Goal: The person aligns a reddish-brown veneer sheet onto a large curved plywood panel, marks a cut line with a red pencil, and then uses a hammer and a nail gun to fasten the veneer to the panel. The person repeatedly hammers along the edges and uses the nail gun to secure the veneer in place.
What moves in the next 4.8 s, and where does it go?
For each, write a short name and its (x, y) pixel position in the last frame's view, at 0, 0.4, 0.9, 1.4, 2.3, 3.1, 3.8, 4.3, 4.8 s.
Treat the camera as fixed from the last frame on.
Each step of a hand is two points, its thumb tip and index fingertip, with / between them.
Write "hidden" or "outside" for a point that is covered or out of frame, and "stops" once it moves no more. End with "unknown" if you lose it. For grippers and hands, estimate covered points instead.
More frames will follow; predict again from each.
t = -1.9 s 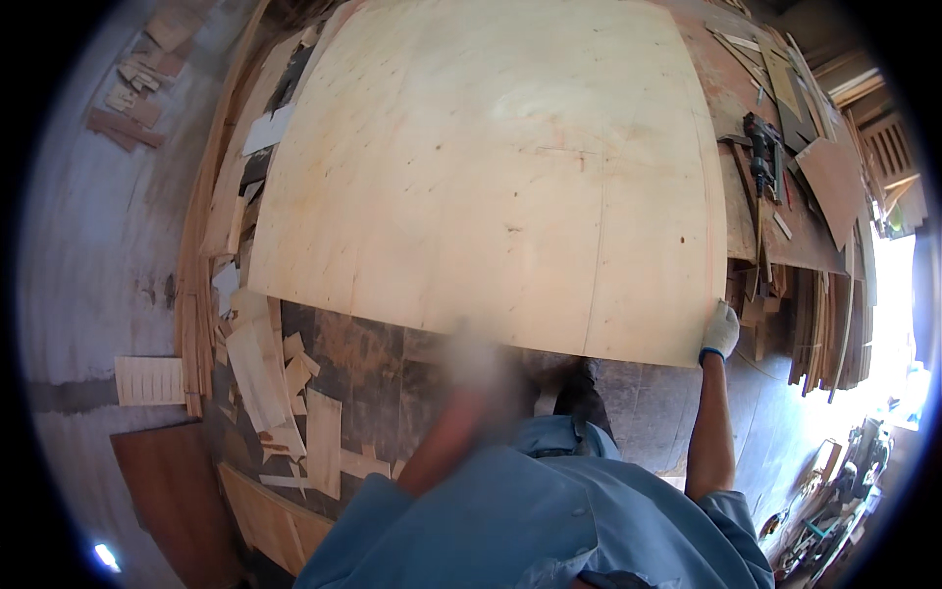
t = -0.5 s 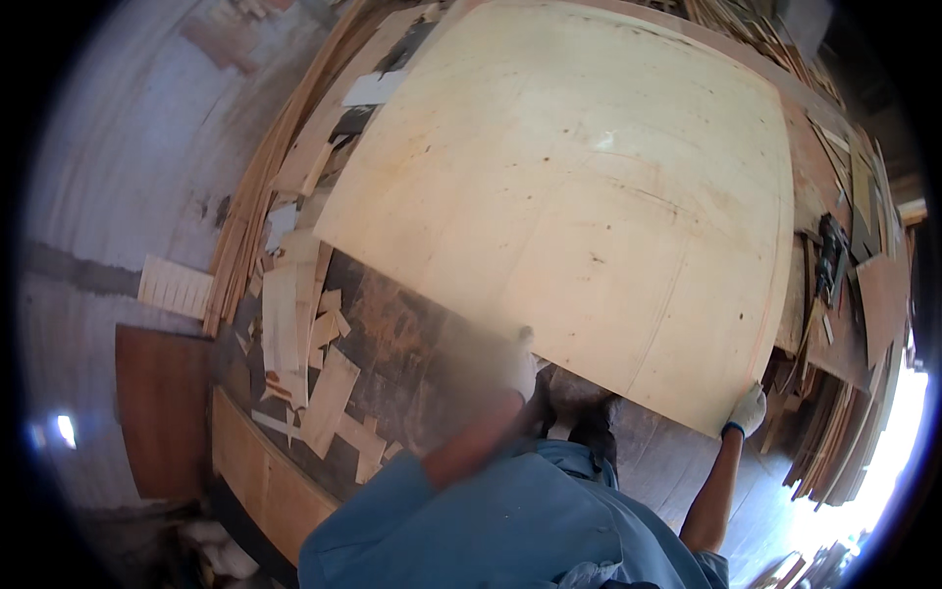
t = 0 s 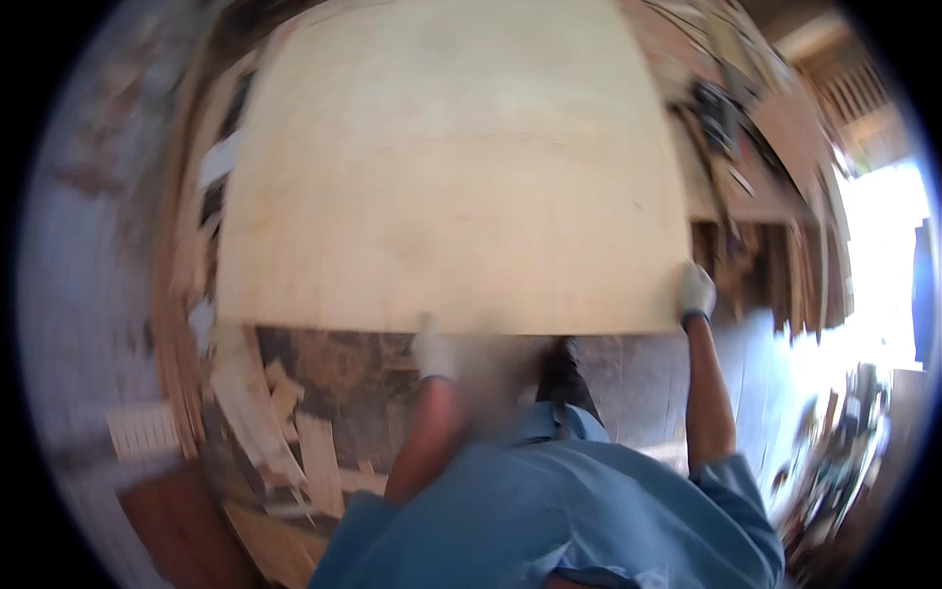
large pale plywood sheet: (453, 162) (470, 171) (470, 166) (467, 149) stops
wooden-handled claw hammer: (702, 155) (702, 155) (702, 155) (702, 155) (702, 155) (695, 154) (710, 138) (652, 88) (645, 78)
left hand: (423, 313)/(442, 315) (411, 309)/(425, 304) (399, 317)/(408, 327) (674, 336)/(676, 318) (693, 260)/(694, 248) (686, 305)/(685, 296) (674, 207)/(670, 200) (672, 215)/(666, 212) (672, 218)/(667, 214)
right hand: (682, 271)/(680, 275) (697, 277)/(689, 276) (657, 331)/(651, 328) (723, 228)/(723, 234) (728, 234)/(718, 235) (697, 220)/(710, 210) (699, 183)/(699, 187) (635, 98)/(640, 103) (634, 89)/(637, 99)

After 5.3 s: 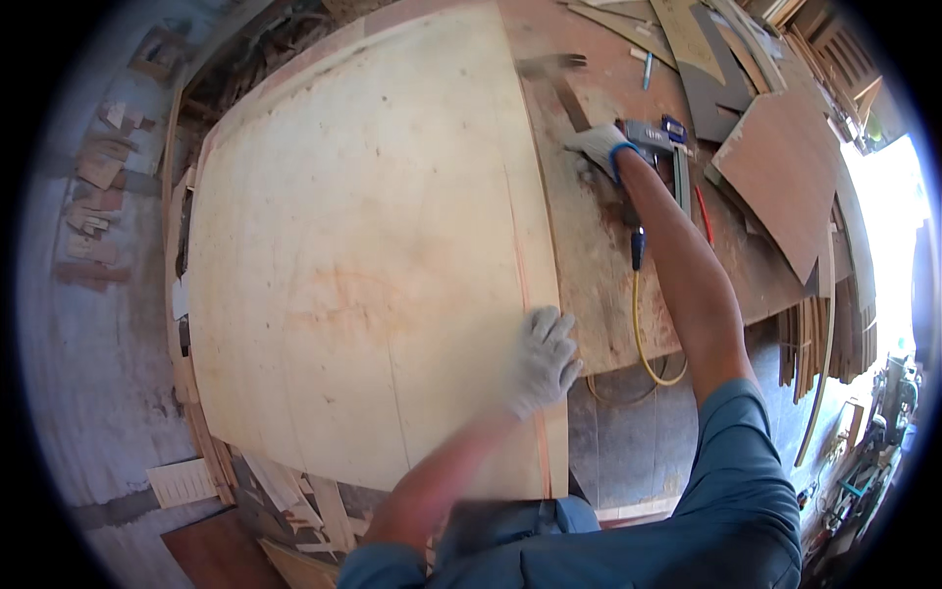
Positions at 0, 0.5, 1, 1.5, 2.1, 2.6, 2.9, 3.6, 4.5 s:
wooden-handled claw hammer: (577, 115) (582, 115) (590, 99) (612, 84) (600, 159) (632, 486) (615, 471) (603, 483) (593, 510)
left hand: (579, 366)/(576, 353) (582, 361)/(578, 348) (584, 364)/(580, 350) (587, 356)/(578, 351) (582, 359)/(578, 351) (579, 349)/(574, 344) (578, 345)/(575, 342) (573, 349)/(572, 343) (574, 430)/(571, 429)
right hand: (559, 146)/(565, 156) (557, 144)/(567, 151) (562, 126)/(571, 135) (558, 115)/(565, 124) (580, 199)/(585, 202) (601, 497)/(608, 493) (583, 484)/(589, 480) (576, 491)/(583, 487) (562, 507)/(572, 503)

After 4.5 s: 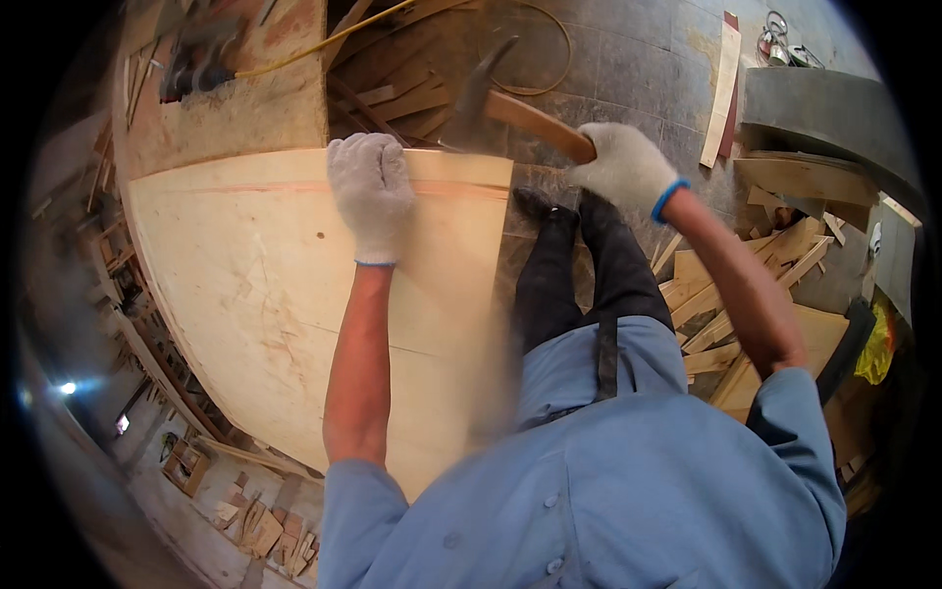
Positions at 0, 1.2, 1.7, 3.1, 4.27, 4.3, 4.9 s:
wooden-handled claw hammer: (537, 125) (525, 297) (595, 162) (535, 260) hidden hidden (540, 459)
left hand: (396, 147)/(395, 151) (427, 160)/(430, 154) (419, 153)/(419, 144) (415, 150)/(415, 147) (425, 466)/(411, 460) stops
right hand: (575, 175)/(583, 157) (508, 302)/(500, 294) (583, 199)/(584, 192) (515, 276)/(519, 271) (647, 418)/(650, 417) (643, 419)/(646, 419) (529, 470)/(534, 464)

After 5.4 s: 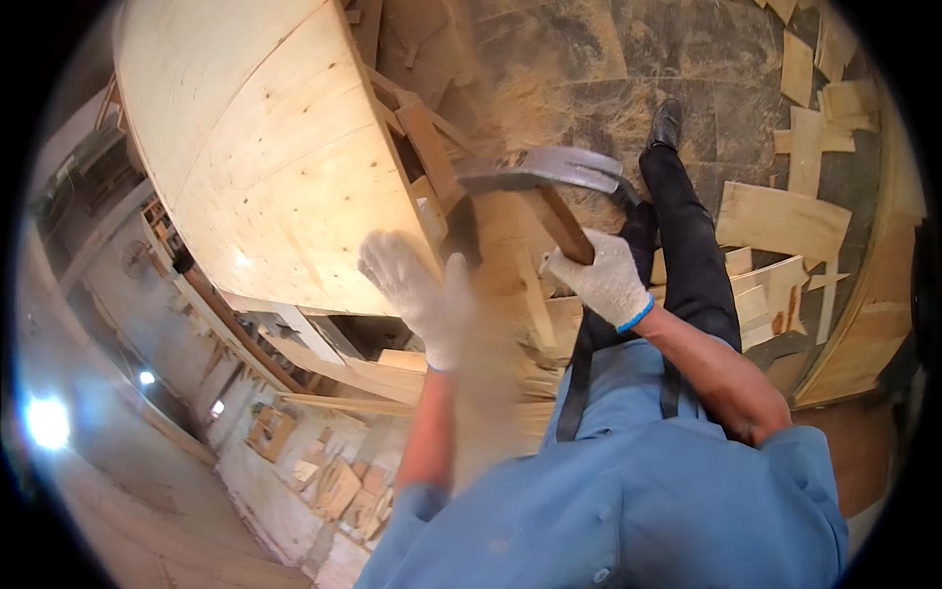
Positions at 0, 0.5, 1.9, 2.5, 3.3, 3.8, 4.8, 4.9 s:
wooden-handled claw hammer: (559, 221) (500, 266) (803, 224) (789, 44) hidden hidden hidden hidden
left hand: (451, 259)/(388, 234) (443, 261)/(377, 237) outside unknown
right hand: (551, 255)/(564, 249) (487, 290)/(491, 267) (790, 218)/(792, 232) (777, 55)/(783, 70) unknown

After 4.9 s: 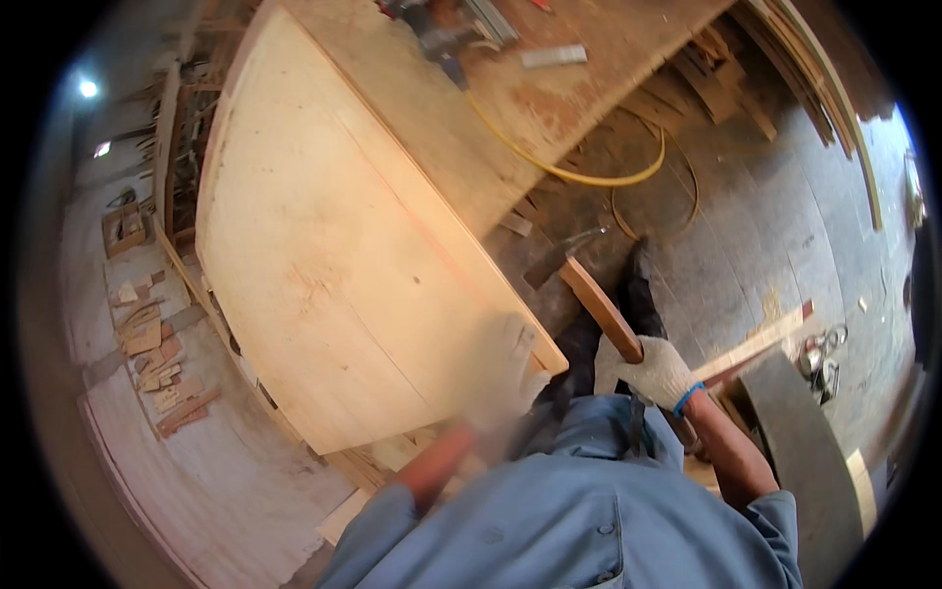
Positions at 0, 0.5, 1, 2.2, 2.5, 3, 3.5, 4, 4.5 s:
wooden-handled claw hammer: (603, 312) (505, 121) (366, 27) outside (325, 26) (339, 17) (334, 39) (668, 318) (620, 346)
left hand: (535, 354)/(515, 315) (404, 142)/(381, 131) (419, 142)/(394, 129) (417, 141)/(392, 131) (417, 141)/(393, 130) (410, 146)/(383, 130) (410, 139)/(387, 126) (463, 178)/(455, 158) (524, 307)/(532, 297)
right hand: (617, 367)/(621, 366) (546, 227)/(552, 207) (371, 71)/(384, 70) (345, 52)/(351, 51) (323, 49)/(331, 50) (342, 44)/(351, 42) (347, 63)/(360, 64) (651, 343)/(664, 341) (615, 388)/(621, 383)

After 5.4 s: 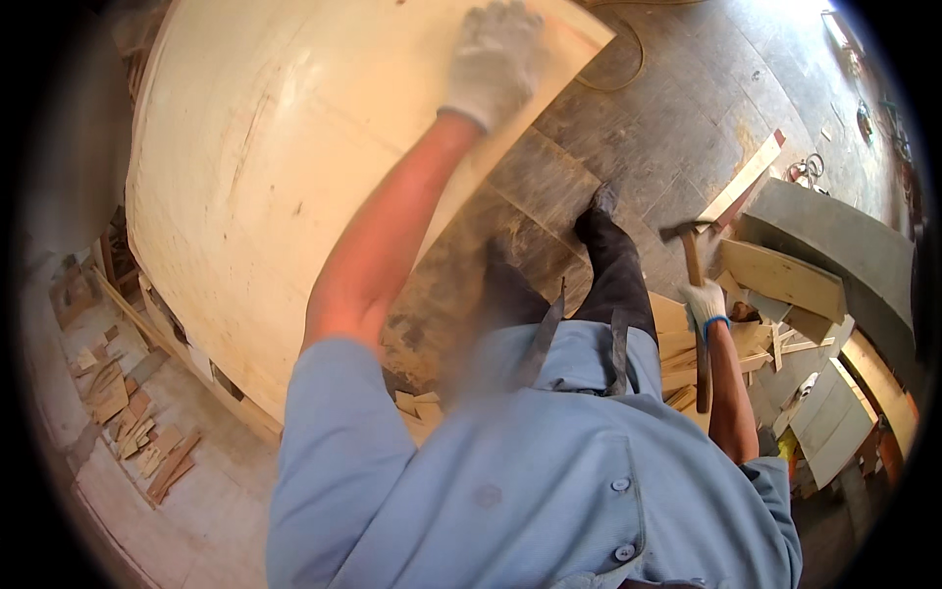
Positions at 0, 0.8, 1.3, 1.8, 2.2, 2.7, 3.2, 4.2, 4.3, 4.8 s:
wooden-handled claw hammer: (696, 287) (560, 401) (463, 423) (361, 431) (332, 423) (328, 420) (335, 422) hidden hidden (575, 394)
left hand: (534, 51)/(520, 37) (292, 384)/(278, 371) (305, 404)/(286, 393) (311, 414)/(298, 411) (310, 416)/(300, 415) (310, 414)/(301, 414) (309, 413)/(301, 413) (321, 385)/(301, 371) (323, 365)/(301, 348) (416, 180)/(387, 143)
right hand: (680, 287)/(687, 294) (549, 408)/(554, 413) (451, 421)/(458, 426) (346, 432)/(347, 433) (314, 428)/(317, 427) (311, 425)/(313, 423) (324, 430)/(329, 427) (487, 447)/(485, 451) (492, 440)/(491, 444) (554, 410)/(552, 415)

